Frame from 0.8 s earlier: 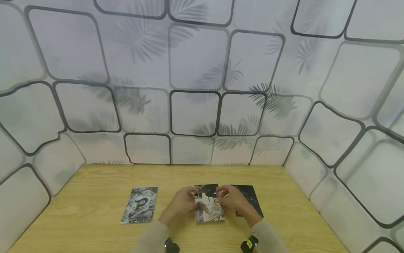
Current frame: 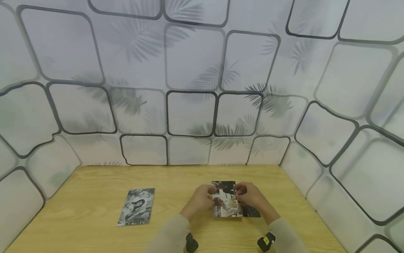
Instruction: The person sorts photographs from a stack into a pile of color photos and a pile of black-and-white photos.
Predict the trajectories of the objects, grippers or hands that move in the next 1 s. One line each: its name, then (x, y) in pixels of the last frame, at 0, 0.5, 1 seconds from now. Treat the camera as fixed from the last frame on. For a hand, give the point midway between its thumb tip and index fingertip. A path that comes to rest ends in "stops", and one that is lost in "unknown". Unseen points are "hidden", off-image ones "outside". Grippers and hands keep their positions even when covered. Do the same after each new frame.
color photo of a figure in white: (226, 199) (237, 198) hidden
left hand: (214, 197) (224, 197) unknown
right hand: (235, 192) (245, 192) unknown

